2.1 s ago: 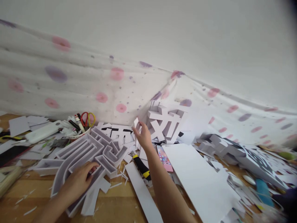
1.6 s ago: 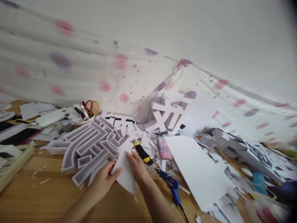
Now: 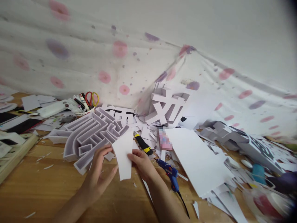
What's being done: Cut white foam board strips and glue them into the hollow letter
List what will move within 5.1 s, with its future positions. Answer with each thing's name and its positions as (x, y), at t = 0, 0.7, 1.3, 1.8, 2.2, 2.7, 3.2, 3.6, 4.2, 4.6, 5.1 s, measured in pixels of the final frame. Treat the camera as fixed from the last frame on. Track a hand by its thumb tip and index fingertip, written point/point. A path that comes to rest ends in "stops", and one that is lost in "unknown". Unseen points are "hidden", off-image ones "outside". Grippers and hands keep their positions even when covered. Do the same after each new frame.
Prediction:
tapered white foam board piece: (123, 152) (125, 179) (121, 177) (120, 178) (117, 178) (118, 175) (121, 168) (109, 180) stops
long white foam board strip: (147, 188) (147, 188) (147, 188) (147, 188) (147, 188) (143, 167) (148, 186) (135, 199) (133, 203) stops
yellow and black utility knife: (143, 144) (143, 144) (140, 142) (140, 142) (139, 154) (135, 167) (146, 165) (136, 189) (131, 192) stops
left hand: (114, 164)/(113, 149) (128, 187)/(126, 164) (123, 178)/(124, 167) (117, 181)/(121, 170) (116, 181)/(118, 174) (118, 181)/(119, 169) (119, 170)/(121, 161) (99, 180)/(108, 168) (98, 190)/(103, 176) stops
right hand: (127, 154)/(127, 157) (131, 156)/(129, 158) (141, 145)/(141, 137) (142, 146)/(141, 138) (138, 158)/(138, 148) (135, 172)/(135, 160) (142, 170)/(146, 157) (134, 199)/(132, 177) (129, 204)/(128, 180) stops

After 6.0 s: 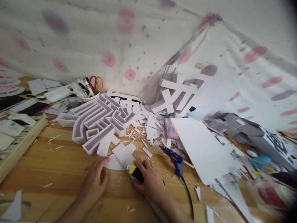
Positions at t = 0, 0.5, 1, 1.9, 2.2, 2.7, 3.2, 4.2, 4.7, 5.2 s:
tapered white foam board piece: (115, 164) (115, 164) (119, 165) (119, 150) stops
long white foam board strip: (139, 184) (139, 184) (140, 184) (146, 185) stops
yellow and black utility knife: (137, 173) (136, 174) (137, 173) (133, 151) (131, 151) (131, 149) (132, 151) (143, 159) (131, 150) (131, 151)
left hand: (105, 169)/(110, 159) (105, 168)/(112, 159) (115, 161)/(124, 152) (128, 163)/(128, 153) (127, 163)/(129, 153) (128, 164)/(127, 152) stops
right hand: (135, 182)/(134, 163) (134, 182)/(133, 163) (134, 182)/(133, 162) (135, 155)/(133, 151) (133, 155)/(132, 145) (134, 153)/(131, 143) (136, 155)/(131, 144) (146, 163)/(141, 151) (133, 153)/(132, 143) (135, 155)/(131, 144)

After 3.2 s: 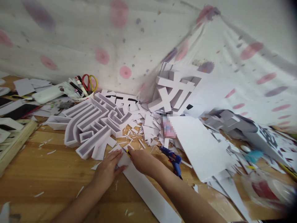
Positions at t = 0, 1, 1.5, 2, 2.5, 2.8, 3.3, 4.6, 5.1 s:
tapered white foam board piece: (115, 151) (116, 150) (115, 150) (115, 150) (115, 150) (116, 150) (116, 150) (108, 168) (107, 166)
yellow and black utility knife: (129, 153) (141, 161) (128, 152) (128, 153) (131, 156) (133, 159) (140, 163) (131, 159) (133, 160)
left hand: (125, 165)/(124, 154) (126, 165)/(124, 154) (125, 165)/(123, 153) (125, 164)/(123, 153) (125, 164)/(124, 154) (126, 164)/(124, 154) (126, 165)/(124, 154) (115, 155)/(121, 155) (120, 161)/(120, 156)
right hand: (134, 157)/(129, 146) (144, 164)/(139, 152) (131, 155)/(129, 144) (132, 157)/(128, 145) (136, 160)/(130, 148) (141, 164)/(133, 153) (143, 168)/(140, 155) (131, 168)/(134, 150) (132, 167)/(134, 155)

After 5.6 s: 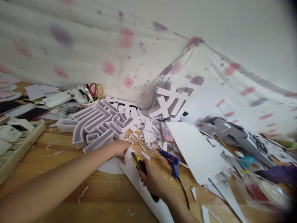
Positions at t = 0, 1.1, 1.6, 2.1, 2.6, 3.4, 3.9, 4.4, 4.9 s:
long white foam board strip: (145, 189) (147, 183) (147, 181) (146, 181) (147, 183) (151, 190) (148, 185) (147, 184) (149, 187)
yellow and black utility knife: (141, 165) (119, 165) (119, 164) (119, 165) (123, 169) (122, 172) (118, 166) (119, 167) (124, 174)
left hand: (123, 164)/(123, 157) (125, 159)/(123, 156) (127, 157)/(126, 154) (131, 155)/(131, 151) (125, 161)/(124, 156) (124, 163)/(124, 155) stops
right hand: (141, 171)/(139, 167) (124, 176)/(121, 160) (125, 177)/(122, 157) (124, 177)/(121, 159) (130, 181)/(125, 163) (129, 184)/(124, 166) (123, 176)/(120, 159) (123, 182)/(121, 162) (131, 189)/(126, 169)

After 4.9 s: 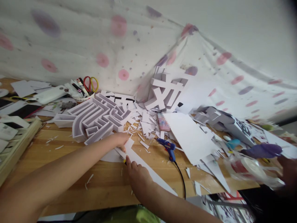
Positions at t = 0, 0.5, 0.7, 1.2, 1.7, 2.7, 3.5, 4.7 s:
tapered white foam board piece: (111, 157) (112, 157) (112, 157) (112, 157) (120, 153) (125, 149) (125, 148) (124, 145)
long white foam board strip: (149, 171) (150, 169) (150, 169) (145, 171) (146, 165) (150, 141) (151, 127) (151, 127)
yellow and black utility knife: (126, 162) (130, 165) (132, 167) (145, 159) (141, 141) (142, 143) hidden hidden
left hand: (124, 153)/(124, 147) (125, 153)/(125, 146) (125, 153)/(124, 146) (125, 153)/(124, 147) (123, 160)/(121, 145) (123, 155)/(120, 141) (124, 155)/(118, 138) (126, 151)/(118, 134)
right hand: (133, 174)/(127, 157) (140, 179)/(130, 161) (144, 181)/(132, 164) (147, 163)/(142, 151) (140, 149)/(140, 137) (139, 128)/(141, 125) (129, 133)/(134, 141) (128, 135)/(128, 138)

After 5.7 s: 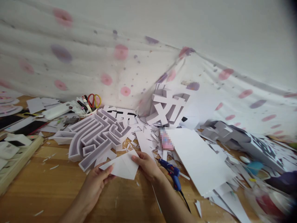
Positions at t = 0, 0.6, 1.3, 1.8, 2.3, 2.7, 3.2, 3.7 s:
tapered white foam board piece: (123, 166) (122, 167) (120, 172) stops
yellow and black utility knife: hidden (140, 161) (139, 157) (127, 174) (123, 172) stops
left hand: (114, 164)/(114, 161) (114, 168)/(109, 168) (112, 175)/(108, 171) (113, 185)/(117, 177) (112, 185)/(118, 177) (113, 185)/(118, 177) (116, 182)/(119, 178) (115, 182)/(118, 178)
right hand: (132, 156)/(128, 159) (138, 161)/(139, 156) (143, 148)/(138, 150) (127, 178)/(127, 175) (123, 175)/(124, 172) (123, 175)/(124, 172) (126, 177)/(124, 174) (128, 179)/(125, 174)

